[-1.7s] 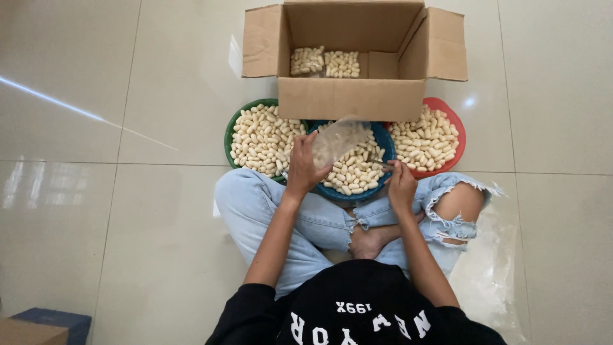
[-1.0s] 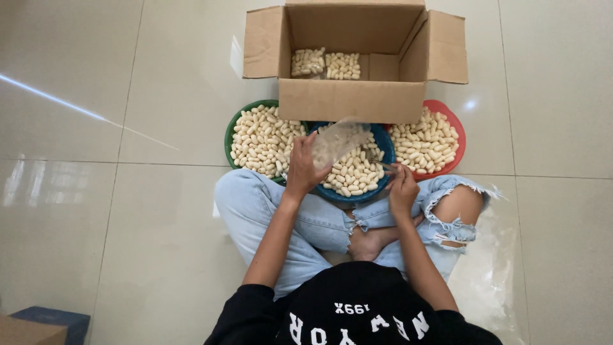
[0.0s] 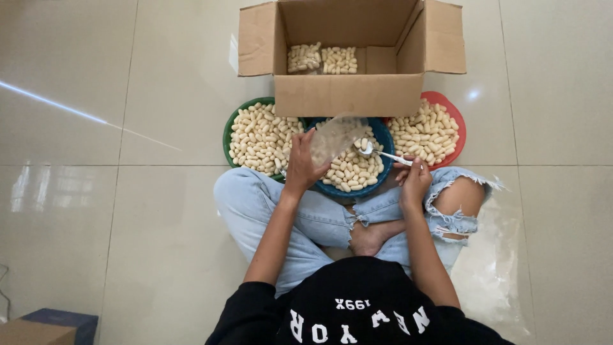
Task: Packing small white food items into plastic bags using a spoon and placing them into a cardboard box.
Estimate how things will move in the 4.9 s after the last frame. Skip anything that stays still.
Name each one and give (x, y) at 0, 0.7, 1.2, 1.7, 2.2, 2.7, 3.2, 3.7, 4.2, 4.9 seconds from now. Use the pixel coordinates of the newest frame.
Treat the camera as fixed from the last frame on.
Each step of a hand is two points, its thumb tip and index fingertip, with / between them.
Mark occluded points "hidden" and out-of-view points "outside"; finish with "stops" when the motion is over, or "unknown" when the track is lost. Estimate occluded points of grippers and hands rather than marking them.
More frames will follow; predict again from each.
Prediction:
metal spoon: (388, 155) (400, 139) (428, 125) (391, 135) (378, 154) (357, 166) (381, 154) (379, 159) (363, 172) (376, 149)
right hand: (420, 158)/(407, 157) (445, 134)/(424, 137) (480, 141)/(458, 132) (403, 142)/(396, 135) (399, 154)/(385, 152) (366, 180)/(360, 174) (392, 163)/(386, 158) (400, 159)/(388, 160) (379, 181)/(373, 176) (394, 157)/(387, 155)

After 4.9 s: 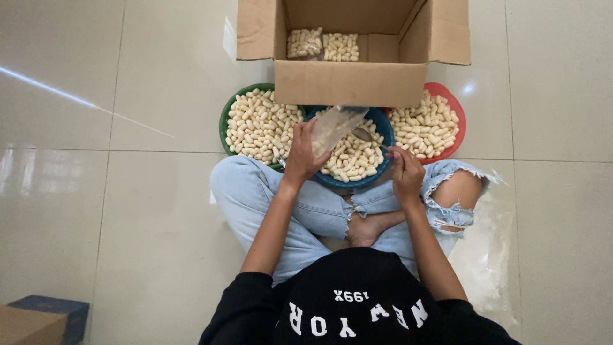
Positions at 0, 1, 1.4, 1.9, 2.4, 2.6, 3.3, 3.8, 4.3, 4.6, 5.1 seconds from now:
metal spoon: (377, 143) (385, 147) (382, 151) (414, 139) (396, 146) (383, 145) (391, 146) (380, 150) (387, 147) (374, 153) (377, 151)
right hand: (396, 151)/(388, 149) (415, 150)/(401, 149) (412, 148)/(400, 151) (458, 147)/(441, 144) (439, 142)/(422, 144) (418, 143)/(404, 144) (417, 150)/(405, 147) (407, 157)/(394, 153) (410, 158)/(400, 152) (400, 159)/(390, 155) (399, 158)/(389, 154)

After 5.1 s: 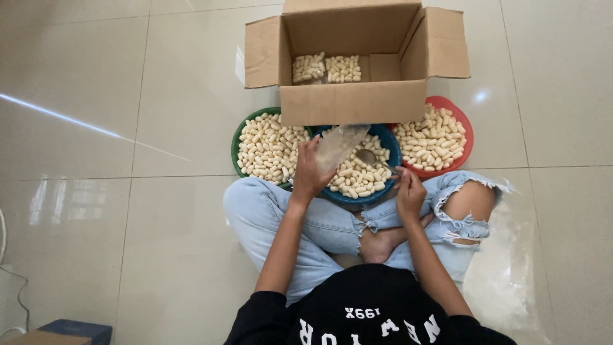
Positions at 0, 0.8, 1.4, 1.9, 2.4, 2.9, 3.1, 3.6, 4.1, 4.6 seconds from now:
metal spoon: (383, 164) (383, 164) (385, 163) (387, 162) (417, 148) (389, 150) (413, 137) (394, 149) (392, 153) (391, 165)
right hand: (406, 170)/(396, 167) (404, 168)/(395, 164) (412, 165)/(402, 164) (416, 164)/(405, 162) (457, 155)/(443, 152) (458, 150)/(444, 147) (446, 153)/(434, 151) (412, 156)/(405, 151) (412, 161)/(404, 157) (411, 164)/(400, 164)

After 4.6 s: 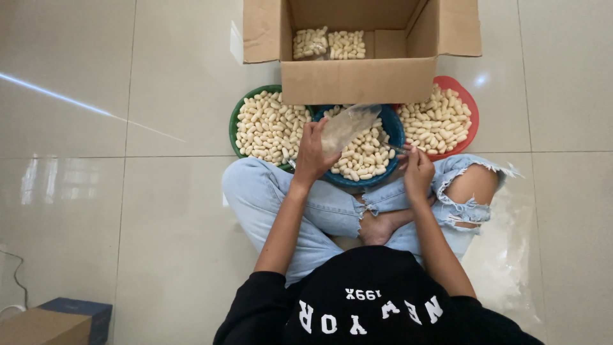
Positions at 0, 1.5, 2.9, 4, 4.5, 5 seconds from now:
metal spoon: (394, 148) (375, 163) (384, 148) (420, 137) (382, 149) (422, 140)
right hand: (415, 147)/(403, 147) (389, 160)/(387, 162) (413, 146)/(403, 148) (460, 131)/(448, 135) (414, 151)/(408, 148) (438, 152)/(439, 146)

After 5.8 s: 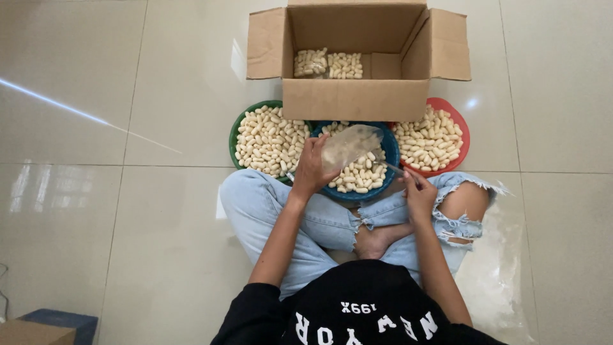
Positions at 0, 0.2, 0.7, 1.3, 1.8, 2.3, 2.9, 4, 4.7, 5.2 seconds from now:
right hand: (398, 174)/(398, 170) (396, 172)/(396, 168) (402, 167)/(398, 164) (406, 167)/(400, 165) (405, 165)/(401, 162) (410, 165)/(406, 160) (409, 164)/(404, 159) (399, 165)/(395, 162) (391, 165)/(386, 163) (407, 161)/(401, 156)

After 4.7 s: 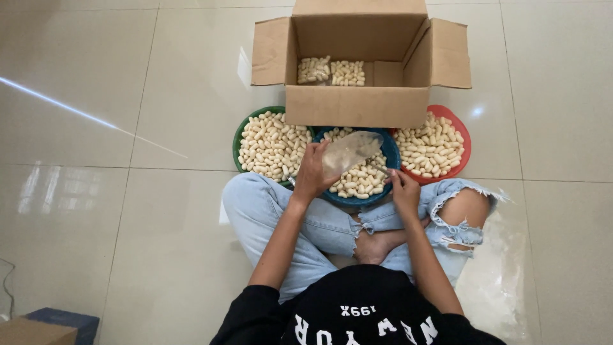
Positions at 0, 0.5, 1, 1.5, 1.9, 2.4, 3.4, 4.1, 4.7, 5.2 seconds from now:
metal spoon: (380, 169) (389, 162) (379, 167) (383, 164) (387, 162) (388, 164) (380, 165) (395, 169) (434, 162) (393, 157)
right hand: (392, 172)/(387, 170) (408, 168)/(402, 164) (392, 173)/(388, 169) (391, 170)/(388, 167) (403, 164)/(399, 163) (410, 165)/(403, 166) (402, 164)/(395, 165) (420, 167)/(411, 173) (483, 159)/(463, 162) (425, 160)/(419, 157)

